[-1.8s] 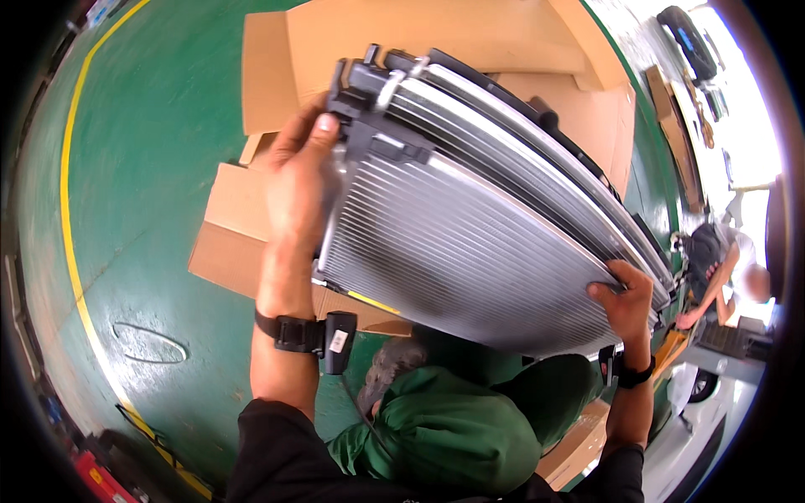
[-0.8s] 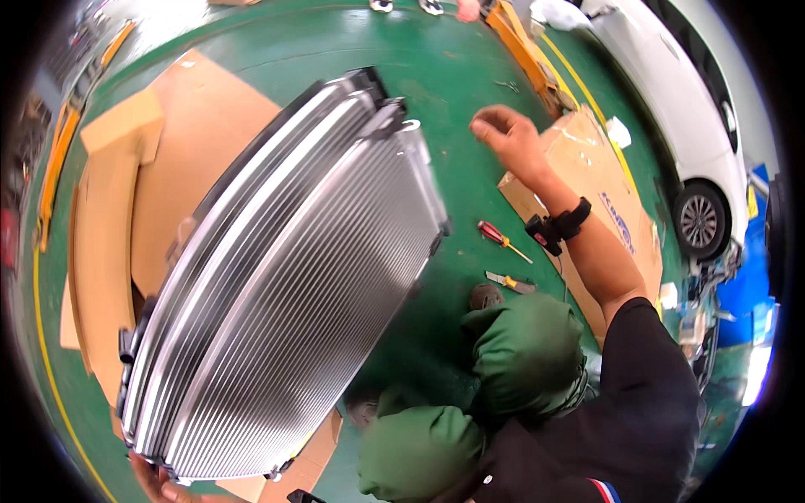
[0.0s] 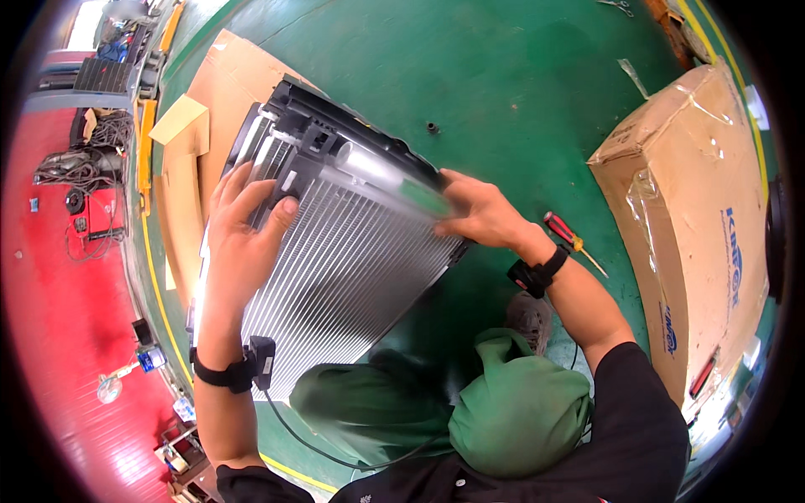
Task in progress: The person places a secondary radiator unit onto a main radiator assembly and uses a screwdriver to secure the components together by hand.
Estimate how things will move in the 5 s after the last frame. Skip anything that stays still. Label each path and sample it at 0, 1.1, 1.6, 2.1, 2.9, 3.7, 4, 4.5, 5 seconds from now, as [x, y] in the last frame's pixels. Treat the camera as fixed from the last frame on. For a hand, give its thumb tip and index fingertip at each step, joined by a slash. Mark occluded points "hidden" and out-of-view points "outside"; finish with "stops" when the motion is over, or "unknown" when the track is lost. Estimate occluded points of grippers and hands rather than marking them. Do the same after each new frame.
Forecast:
silver finned condenser with cylindrical drier: [333, 277] [341, 267] [363, 255] [370, 254] [342, 255] [335, 260] [343, 251] [347, 244] [350, 236]
main radiator assembly with black plastic tanks: [258, 151] [258, 151] [258, 151] [258, 151] [224, 217] [222, 227] [225, 226] [228, 210] [221, 212]
left hand: [293, 205]/[270, 186] [313, 206]/[288, 195] [328, 206]/[288, 193] [326, 209]/[287, 193] [321, 172]/[265, 155] [321, 173]/[260, 150] [316, 160]/[262, 145] [318, 165]/[262, 150] [342, 187]/[268, 153]
right hand: [440, 236]/[448, 208] [441, 230]/[451, 201] [446, 234]/[457, 207] [449, 236]/[459, 187] [353, 189]/[341, 101] [350, 187]/[340, 96] [353, 183]/[334, 99] [352, 188]/[342, 101] [363, 195]/[344, 99]

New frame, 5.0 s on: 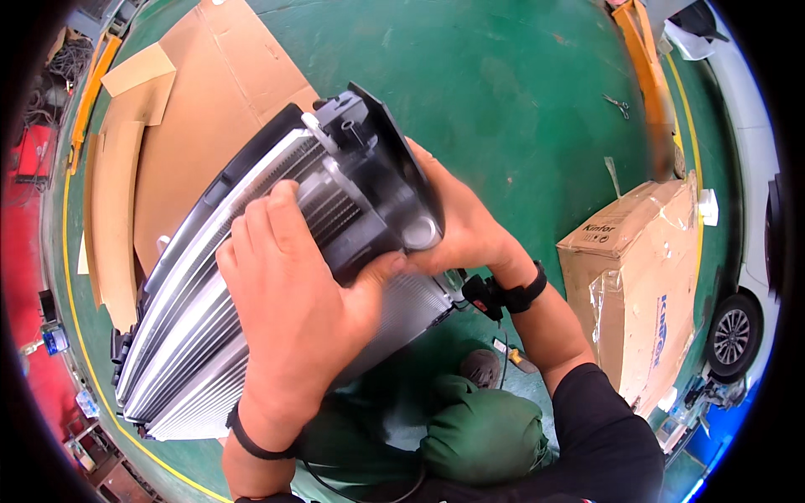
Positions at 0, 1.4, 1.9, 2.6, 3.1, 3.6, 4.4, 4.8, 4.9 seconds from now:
silver finned condenser with cylindrical drier: [390, 321] [406, 308] [386, 313] [353, 347] [361, 345] [366, 342] [353, 346] stops
main radiator assembly with black plastic tanks: [208, 258] [265, 206] [272, 184] [202, 267] [213, 264] [218, 261] [200, 265] stops
left hand: [386, 259]/[296, 186] [374, 259]/[254, 191] [385, 249]/[273, 187] [389, 249]/[293, 178] [385, 256]/[298, 184] [377, 254]/[301, 188] [348, 283]/[294, 180] [346, 277]/[294, 181] [347, 276]/[295, 181]
right hand: [401, 269]/[392, 137] [384, 259]/[395, 147] [385, 256]/[398, 144] [402, 254]/[399, 136] [408, 258]/[408, 139] [412, 259]/[409, 142] [402, 256]/[402, 137] stops

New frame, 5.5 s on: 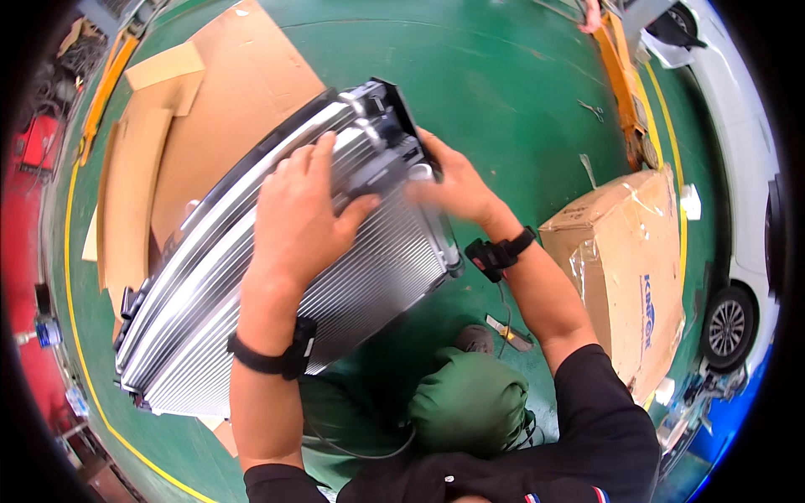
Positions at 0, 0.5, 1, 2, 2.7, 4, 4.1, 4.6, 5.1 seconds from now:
silver finned condenser with cylindrical drier: [340, 289] [335, 303] [334, 307] [337, 284] [367, 278] [403, 264] [390, 271] [313, 313] [295, 337]
left hand: [362, 199]/[328, 137] [372, 195]/[331, 135] [372, 199]/[330, 138] [356, 196]/[314, 137] [309, 170]/[264, 133] [308, 175]/[235, 135] [256, 140]/[219, 125] [230, 177]/[199, 156] [177, 170]/[165, 172]
right hand: [403, 193]/[409, 126] [427, 145]/[423, 146] [433, 145]/[421, 172] [441, 267]/[449, 241] [430, 280]/[443, 246] [453, 268]/[445, 256] [439, 274]/[436, 263] [459, 269]/[455, 244] [459, 275]/[447, 254]

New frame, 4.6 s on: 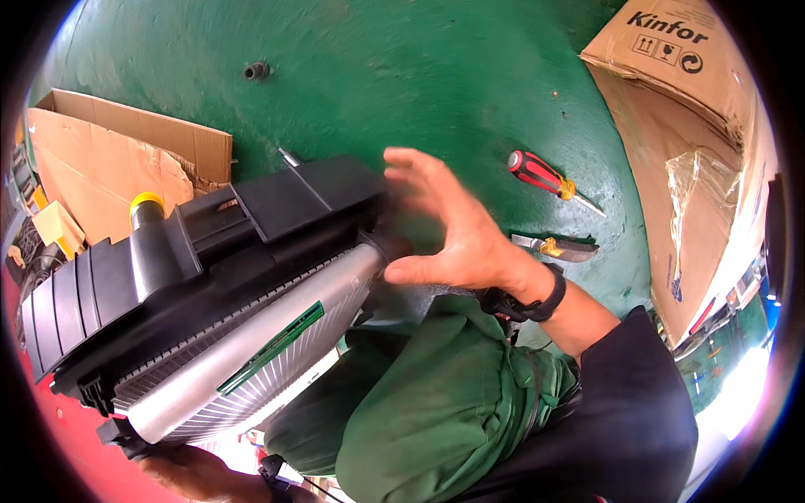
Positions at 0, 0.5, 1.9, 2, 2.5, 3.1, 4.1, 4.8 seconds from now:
silver finned condenser with cylindrical drier: [264, 371] [274, 377] [311, 397] [313, 397] [337, 403] [186, 433] [232, 434] [239, 414]
main radiator assembly with black plastic tanks: [208, 264] [208, 264] [208, 264] [208, 264] [208, 264] [208, 264] [208, 264] [158, 423]
left hand: [134, 457]/[113, 425] [124, 448]/[117, 415] [138, 430]/[137, 405] [139, 429]/[138, 404] [153, 414]/[147, 392] [184, 443]/[148, 412] [151, 384]/[76, 365] [143, 378]/[76, 363]
right hand: [389, 278]/[386, 178] [418, 236]/[373, 216] [448, 125]/[429, 116] [450, 125]/[431, 117] [447, 130]/[430, 120] [444, 117]/[433, 113] [416, 87]/[414, 74] [114, 380]/[64, 283]

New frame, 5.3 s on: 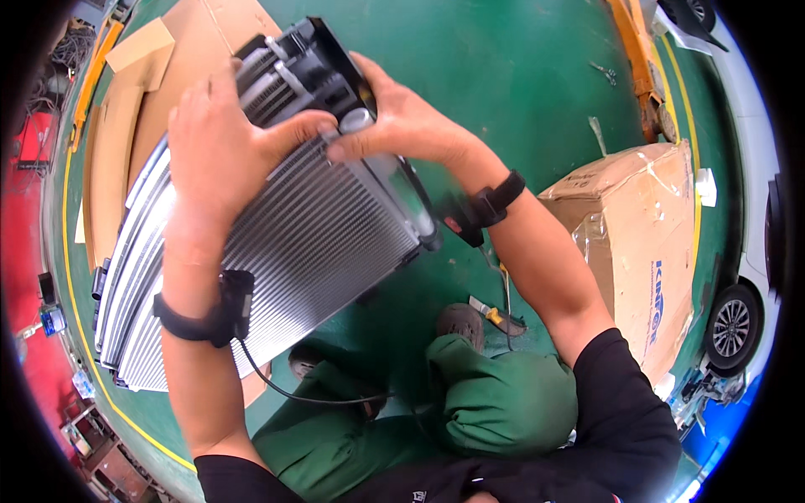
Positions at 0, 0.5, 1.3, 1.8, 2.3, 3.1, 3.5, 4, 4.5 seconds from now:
silver finned condenser with cylindrical drier: [302, 251] [287, 241] [391, 252] [405, 268] [394, 262] [394, 257] [399, 262] [380, 285] [377, 280]
main radiator assembly with black plastic tanks: [161, 195] [160, 192] [317, 146] [333, 186] [325, 177] [325, 176] [313, 175] [315, 172] [319, 166]
left hand: [318, 119]/[233, 64] [328, 136]/[235, 64] [380, 249]/[266, 113] [381, 273]/[284, 134] [367, 283]/[285, 126] [373, 259]/[282, 131] [378, 252]/[303, 123] [388, 245]/[323, 118] [382, 242]/[312, 115]
right hand: [331, 151]/[343, 61] [340, 113]/[339, 64] [396, 216]/[408, 114] [404, 267]/[445, 139] [405, 254]/[439, 138] [405, 250]/[440, 133] [413, 251]/[436, 131] [419, 258]/[431, 141] [413, 252]/[435, 134]

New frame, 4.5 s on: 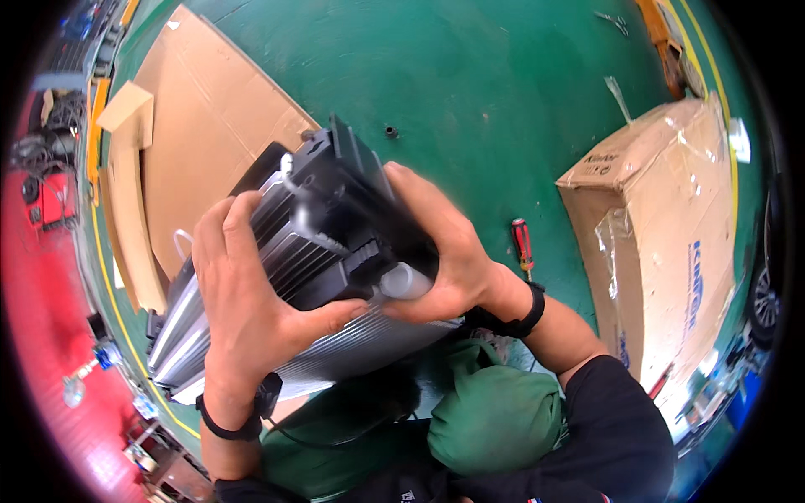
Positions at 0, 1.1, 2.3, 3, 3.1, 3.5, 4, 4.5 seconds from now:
silver finned condenser with cylindrical drier: [346, 346] [357, 326] [367, 340] [362, 344] [364, 346] [373, 342] [376, 334] [365, 334]
main radiator assembly with black plastic tanks: [283, 233] [328, 217] [355, 212] [351, 214] [353, 212] [355, 219] [358, 214] [346, 212]
left hand: [353, 302]/[252, 197] [341, 319]/[236, 201] [305, 281]/[235, 172] [311, 294]/[236, 177] [313, 301]/[231, 178] [320, 303]/[229, 180] [324, 293]/[236, 182] [349, 299]/[244, 185]
right hand: [393, 301]/[394, 171] [380, 295]/[396, 168] [371, 279]/[386, 178] [365, 284]/[377, 169] [368, 288]/[377, 170] [368, 286]/[382, 166] [370, 285]/[385, 170] [376, 284]/[393, 168]

